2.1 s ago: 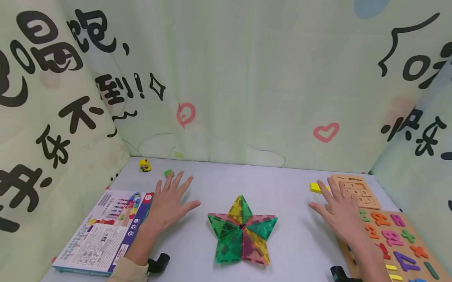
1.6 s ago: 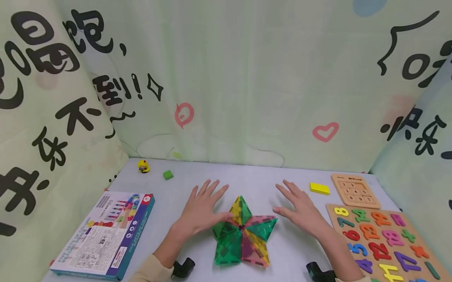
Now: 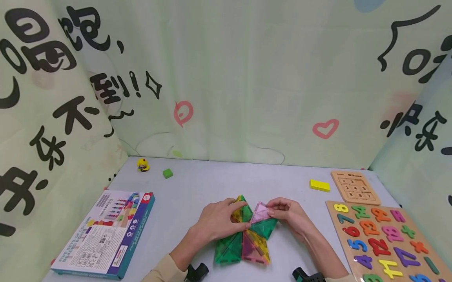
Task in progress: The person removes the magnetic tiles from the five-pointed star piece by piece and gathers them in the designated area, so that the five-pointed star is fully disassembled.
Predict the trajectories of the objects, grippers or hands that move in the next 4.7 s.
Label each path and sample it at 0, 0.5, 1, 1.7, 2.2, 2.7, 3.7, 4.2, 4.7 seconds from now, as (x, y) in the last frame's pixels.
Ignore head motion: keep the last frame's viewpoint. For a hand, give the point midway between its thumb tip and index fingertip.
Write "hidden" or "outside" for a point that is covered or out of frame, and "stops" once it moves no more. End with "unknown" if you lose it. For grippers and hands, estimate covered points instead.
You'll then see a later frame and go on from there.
pink triangular magnetic tile: (261, 213) (272, 199) (275, 184) stops
green triangular magnetic tile: (264, 227) (264, 227) (264, 227) (264, 227) (261, 227) (262, 228) (273, 205) (276, 197) (276, 197)
right hand: (272, 207) (285, 194) (286, 181) (285, 184) (269, 219) (271, 217) (286, 197) (288, 191) (290, 191)

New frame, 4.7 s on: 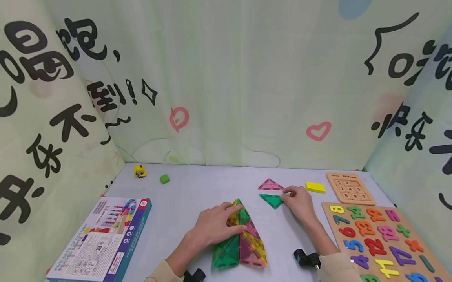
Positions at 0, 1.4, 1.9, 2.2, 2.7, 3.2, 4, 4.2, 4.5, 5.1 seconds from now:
pink triangular magnetic tile: (252, 230) (249, 226) (250, 227) (255, 226) (273, 222) stops
yellow triangular magnetic tile: (257, 247) (257, 247) (257, 247) (257, 247) (257, 247) (257, 247) (258, 245) (259, 243) (260, 244) (269, 236)
right hand: (286, 193) (256, 228) (253, 226) (259, 223) (282, 213) (282, 216) (261, 236) (262, 234) (264, 234) (273, 225)

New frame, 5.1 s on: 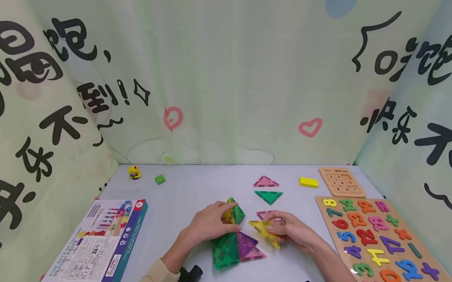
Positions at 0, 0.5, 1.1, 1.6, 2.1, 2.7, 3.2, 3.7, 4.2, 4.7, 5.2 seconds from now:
yellow triangular magnetic tile: (266, 231) (302, 206) (297, 204) (303, 207) stops
pink triangular magnetic tile: (251, 251) (251, 251) (251, 251) (246, 252) (245, 250) (249, 249) (252, 243) (286, 228) (296, 222) (295, 223) (301, 224)
right hand: (269, 221) (307, 197) (304, 200) (257, 242) (255, 245) (260, 241) (262, 235) (294, 220) (305, 217) (302, 215) (253, 235)

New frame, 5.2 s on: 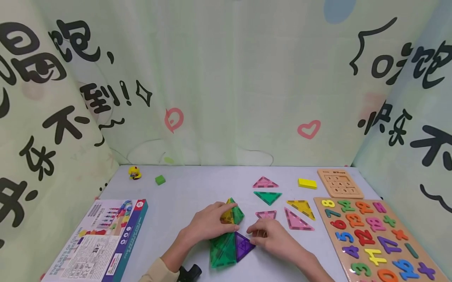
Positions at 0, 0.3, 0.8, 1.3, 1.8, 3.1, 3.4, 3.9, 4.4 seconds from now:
purple triangular magnetic tile: (243, 246) (242, 247) (250, 246) (286, 242) (284, 234) stops
green triangular magnetic tile: (238, 214) (238, 214) (238, 214) (238, 214) (238, 214) (243, 204) (242, 188) (235, 182) (235, 182)
right hand: (253, 235) (247, 240) (258, 238) (289, 235) (278, 222) (249, 195) (248, 181) (244, 173) (242, 196)

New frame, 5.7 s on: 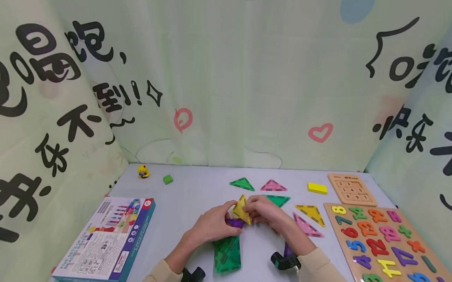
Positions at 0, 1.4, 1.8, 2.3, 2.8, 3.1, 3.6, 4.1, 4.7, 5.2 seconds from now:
yellow triangular magnetic tile: (242, 210) (241, 197) stops
purple triangular magnetic tile: (236, 223) (234, 223) (235, 225) (241, 220) (240, 219) (241, 215) stops
pink triangular magnetic tile: hidden hidden hidden hidden (225, 228) (221, 224) (218, 219) (211, 189) (212, 183) (210, 183)
left hand: (245, 214) (243, 221) (243, 224) (239, 219) (221, 224) (222, 222) (220, 214) (212, 186) (210, 184) (219, 214)
right hand: (250, 207) (244, 216) (246, 215) (252, 209) (249, 209) (237, 227) (233, 231) (234, 233) (234, 234) (234, 230)

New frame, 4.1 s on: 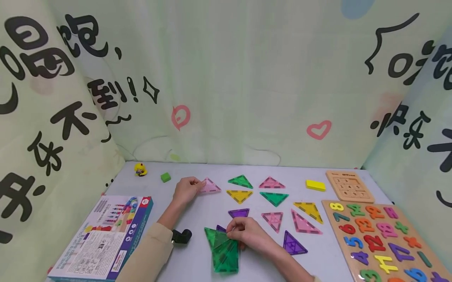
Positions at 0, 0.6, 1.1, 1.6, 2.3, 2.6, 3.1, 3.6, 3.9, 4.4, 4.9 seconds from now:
green triangular magnetic tile: (213, 236) (213, 236) (213, 236) (216, 235) (216, 214) (211, 201) (211, 194) stops
purple triangular magnetic tile: (220, 229) (220, 229) (220, 229) (220, 229) (222, 232) (221, 233) (221, 232) (222, 231) (221, 234) (221, 233) (215, 220)
left hand: (210, 184) (208, 182) (217, 212) (217, 228) (215, 210) (209, 199) (210, 192) (217, 208) (227, 224) (224, 223) (217, 212)

